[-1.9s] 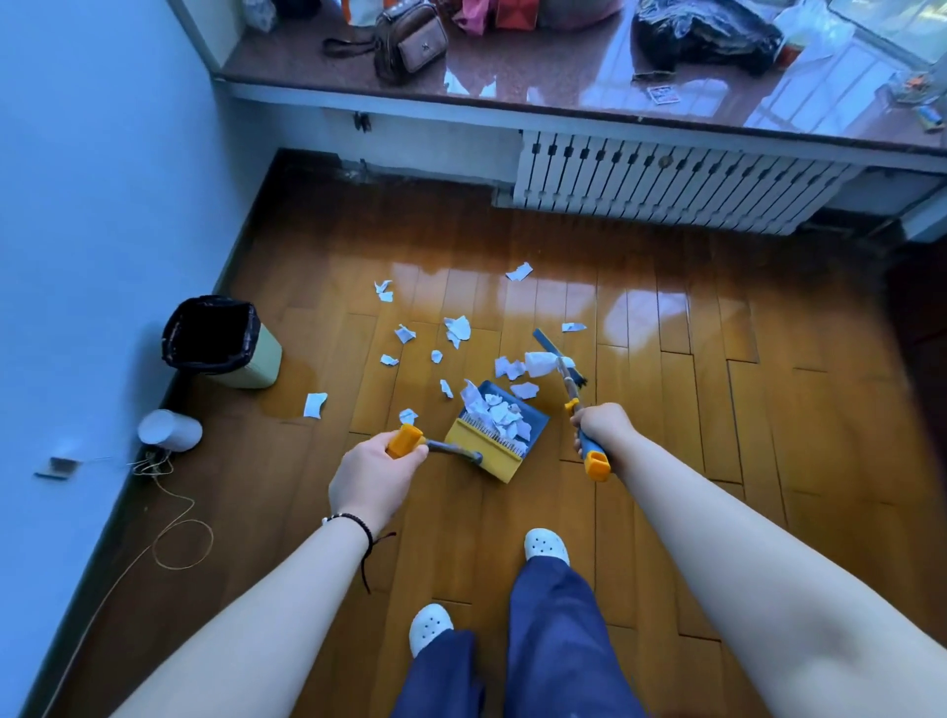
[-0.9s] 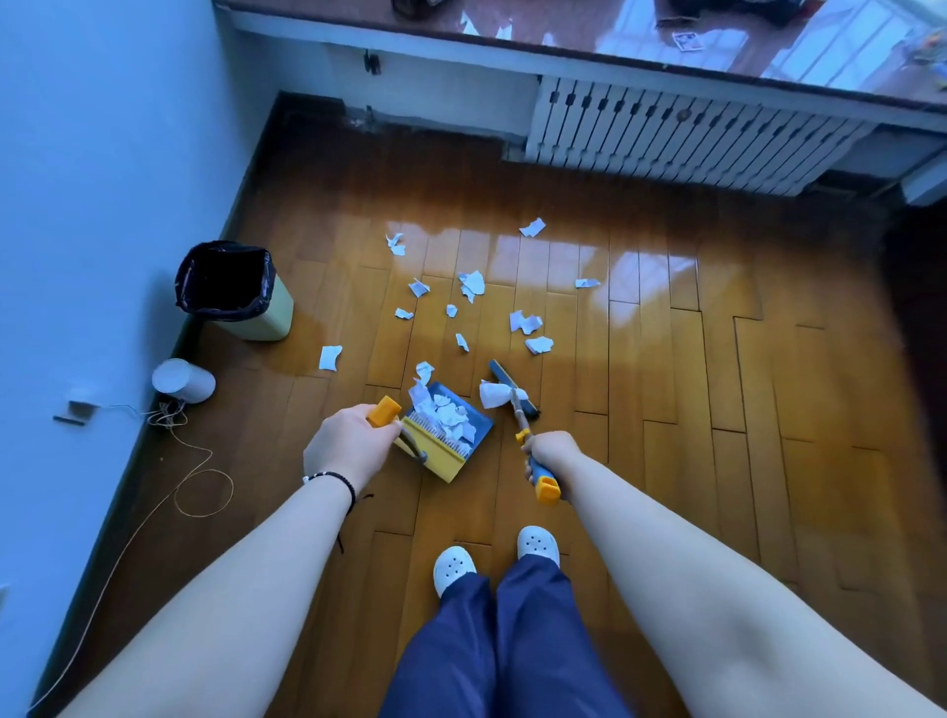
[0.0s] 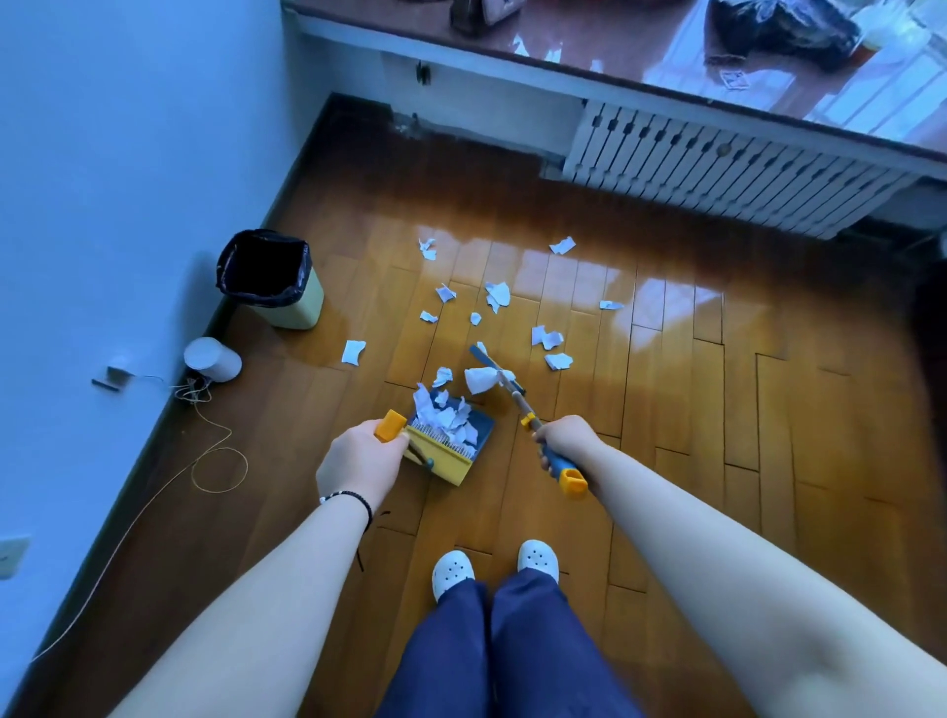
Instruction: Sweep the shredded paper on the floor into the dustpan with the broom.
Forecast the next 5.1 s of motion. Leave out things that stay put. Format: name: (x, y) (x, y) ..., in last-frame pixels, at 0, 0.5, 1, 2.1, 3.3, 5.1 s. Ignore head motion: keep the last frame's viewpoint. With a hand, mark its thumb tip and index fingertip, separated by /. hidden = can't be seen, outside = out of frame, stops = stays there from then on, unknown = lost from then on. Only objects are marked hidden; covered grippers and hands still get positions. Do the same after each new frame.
blue broom with orange-tipped handle: (522, 406) (502, 362) hidden (618, 314) (635, 279) (627, 170)
yellow and blue long-handled dustpan: (445, 441) (421, 411) (426, 391) (559, 308) (605, 260) (615, 134)
white shredded paper scraps: (445, 419) (445, 419) hidden (578, 275) (627, 231) (612, 128)
left hand: (401, 423)/(394, 441) (379, 388)/(374, 406) (391, 354)/(383, 368) (534, 277)/(521, 287) (575, 232)/(560, 243) (590, 123)/(586, 138)
right hand: (538, 440)/(537, 442) (508, 391)/(503, 392) unknown

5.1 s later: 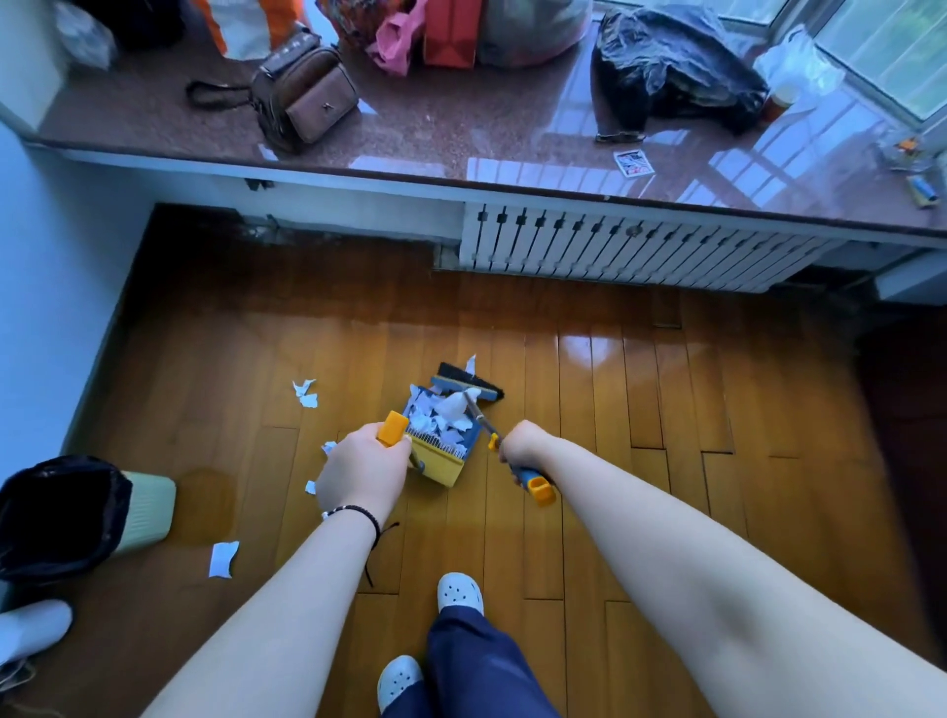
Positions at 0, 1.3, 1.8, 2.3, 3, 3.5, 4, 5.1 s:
blue broom with orange-tipped handle: (485, 425) (473, 430) (490, 504) (434, 654) outside (339, 705) (316, 634) (256, 712)
yellow and blue long-handled dustpan: (441, 440) (432, 462) (428, 498) (365, 665) outside outside outside outside
white shredded paper scraps: (440, 417) (429, 434) (418, 469) (374, 601) outside outside outside outside
left hand: (400, 428)/(395, 459) (389, 441)/(390, 473) (371, 504)/(369, 523) (294, 663)/(287, 670) outside outside outside (110, 716)/outside
right hand: (506, 452)/(504, 455) (501, 461)/(500, 466) (529, 552)/(527, 549) outside/(464, 713) outside outside (326, 667)/(326, 675) outside

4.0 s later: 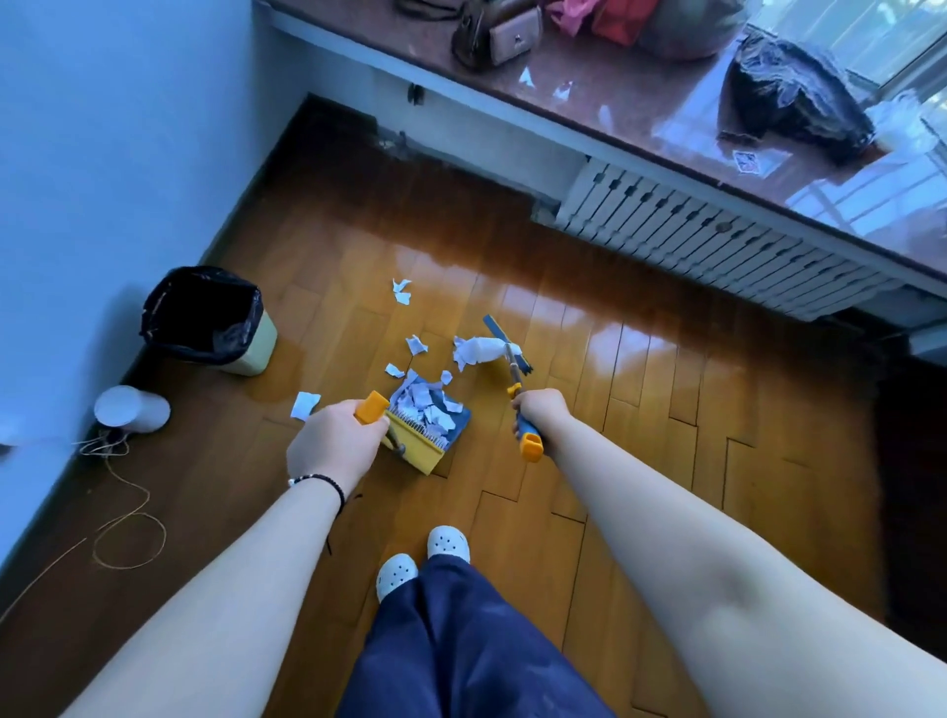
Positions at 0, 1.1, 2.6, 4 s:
blue broom with orange-tipped handle: (515, 376) (465, 414) (346, 511) (186, 506)
yellow and blue long-handled dustpan: (423, 426) (424, 402) (275, 536) (135, 593)
white shredded paper scraps: (426, 407) (430, 390) (271, 528) (121, 580)
left hand: (382, 406)/(371, 411) (400, 361)/(393, 387) (227, 507)/(226, 499) (49, 585)/(47, 586)
right hand: (516, 402)/(517, 406) (489, 445)/(490, 450) (361, 547)/(364, 544) (201, 524)/(211, 522)

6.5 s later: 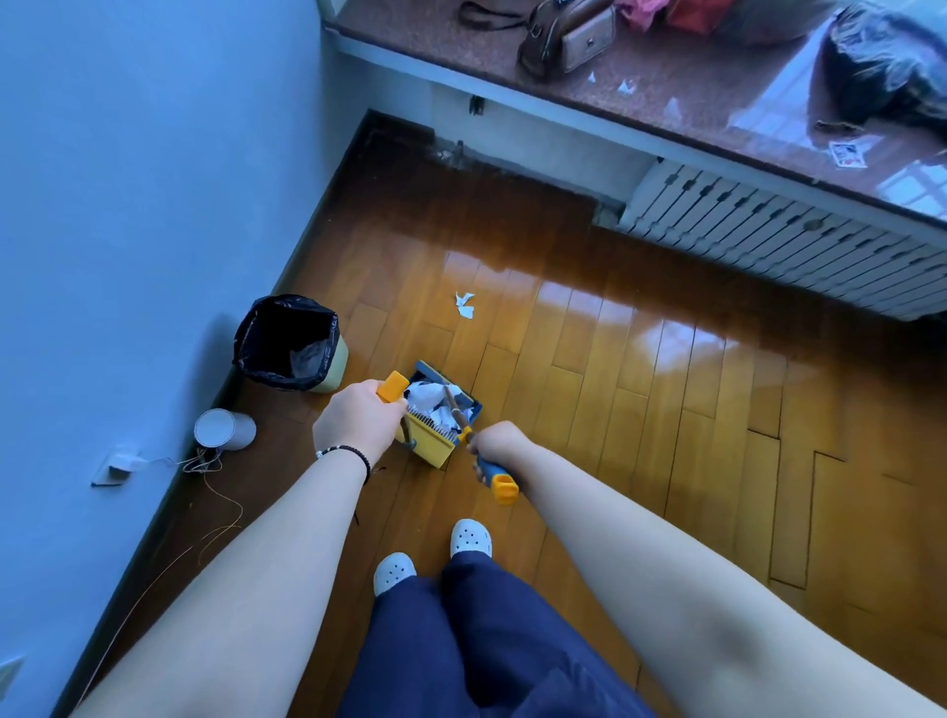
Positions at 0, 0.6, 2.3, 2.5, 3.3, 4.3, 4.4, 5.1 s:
blue broom with orange-tipped handle: (462, 422) (431, 466) (476, 248) (475, 265) (468, 334) (441, 460) (445, 475) (371, 534)
yellow and blue long-handled dustpan: (434, 420) (389, 466) (426, 277) (432, 273) (434, 301) (380, 448) (382, 460) (315, 552)
white shredded paper scraps: (435, 409) (394, 448) (429, 260) (430, 266) (434, 295) (380, 439) (382, 451) (290, 563)
left hand: (400, 389)/(389, 414) (348, 438)/(344, 443) (398, 256)/(395, 275) (404, 247)/(401, 267) (399, 280)/(395, 293) (331, 413)/(326, 406) (327, 427)/(320, 420) (235, 544)/(231, 570)
right hand: (474, 446)/(476, 446) (448, 507)/(448, 513) (486, 271)/(488, 265) unknown

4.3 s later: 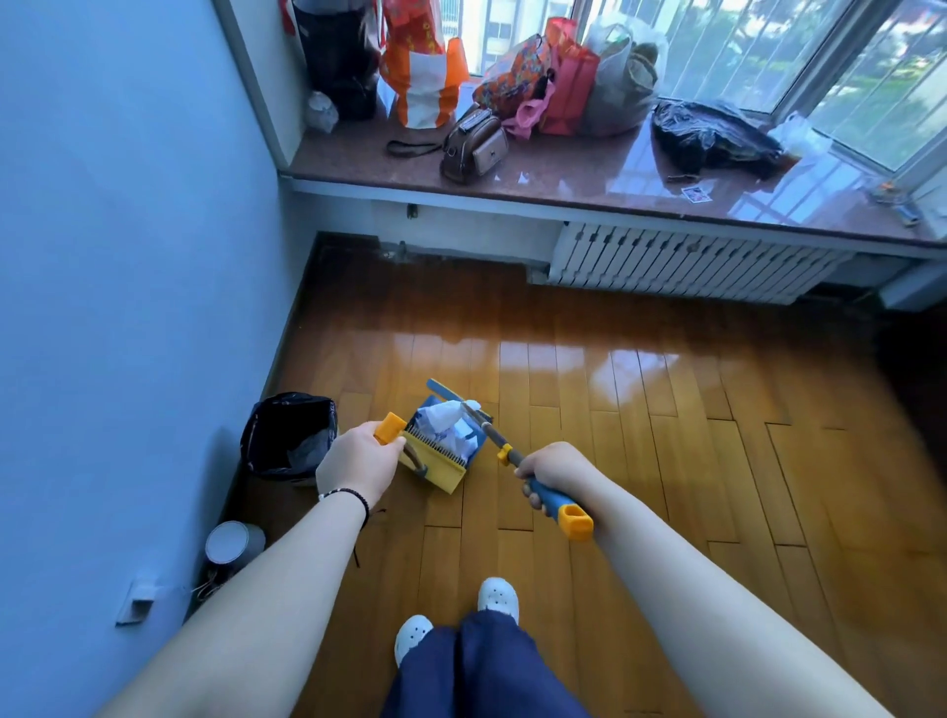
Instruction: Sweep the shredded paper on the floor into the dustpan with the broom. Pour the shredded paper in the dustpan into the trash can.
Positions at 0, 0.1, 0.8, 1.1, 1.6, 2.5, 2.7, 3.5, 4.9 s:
blue broom with orange-tipped handle: (494, 437) (501, 445) (465, 492) (398, 511) (245, 569) outside outside outside outside
yellow and blue long-handled dustpan: (441, 449) (445, 457) (425, 520) (353, 550) (185, 605) (11, 714) (18, 710) (14, 688) outside
white shredded paper scraps: (447, 431) (451, 438) (422, 511) (337, 547) (122, 627) outside outside outside outside
left hand: (399, 428)/(389, 429) (399, 438)/(388, 439) (362, 530)/(363, 554) (283, 561)/(286, 584) (111, 647)/(100, 705) outside outside outside outside
right hand: (522, 473)/(522, 479) (528, 478)/(528, 484) (482, 526)/(477, 518) (423, 548)/(420, 534) (256, 623)/(279, 588) outside outside outside outside

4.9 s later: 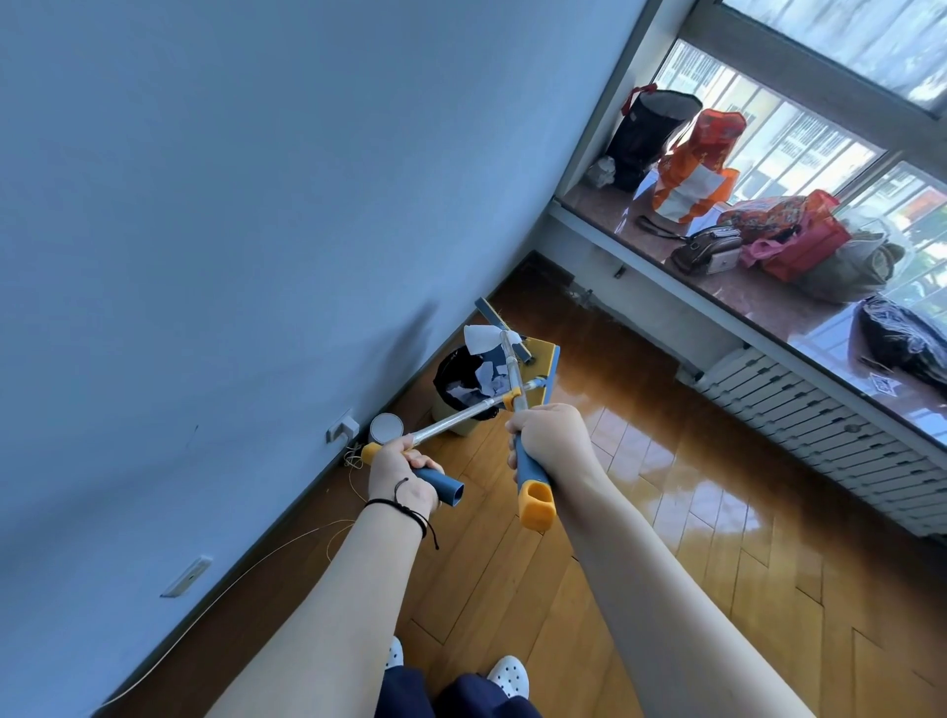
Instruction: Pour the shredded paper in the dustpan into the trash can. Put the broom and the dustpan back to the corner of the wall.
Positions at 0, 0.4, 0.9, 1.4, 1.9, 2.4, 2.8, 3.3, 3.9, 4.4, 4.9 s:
blue broom with orange-tipped handle: (515, 382) (522, 381) (518, 381) (504, 379) (497, 376) (498, 372) (518, 369) (562, 361) (660, 325) (710, 279) (655, 235)
yellow and blue long-handled dustpan: (524, 376) (529, 374) (507, 366) (505, 359) (496, 353) (494, 360) (504, 370) (529, 370) (633, 353) (688, 306) (640, 248)
white shredded paper scraps: (482, 382) (484, 385) (470, 386) (467, 382) (463, 392) stops
left hand: (417, 439)/(407, 454) (410, 450)/(398, 469) (383, 451)/(388, 470) (377, 456)/(382, 473) (374, 456)/(379, 472) (374, 452)/(381, 468) (407, 389)/(410, 420) (494, 348)/(477, 371) (623, 314)/(611, 310) (681, 259)/(672, 259) (640, 212)/(628, 216)
right hand: (510, 431)/(511, 430) (516, 432)/(517, 430) (515, 438)/(510, 429) (499, 430)/(497, 425) (493, 426)/(491, 420) (493, 423)/(492, 418) (514, 420)/(510, 414) (561, 380)/(561, 377) (675, 304)/(665, 299) (707, 237)/(702, 243) (654, 208)/(652, 212)

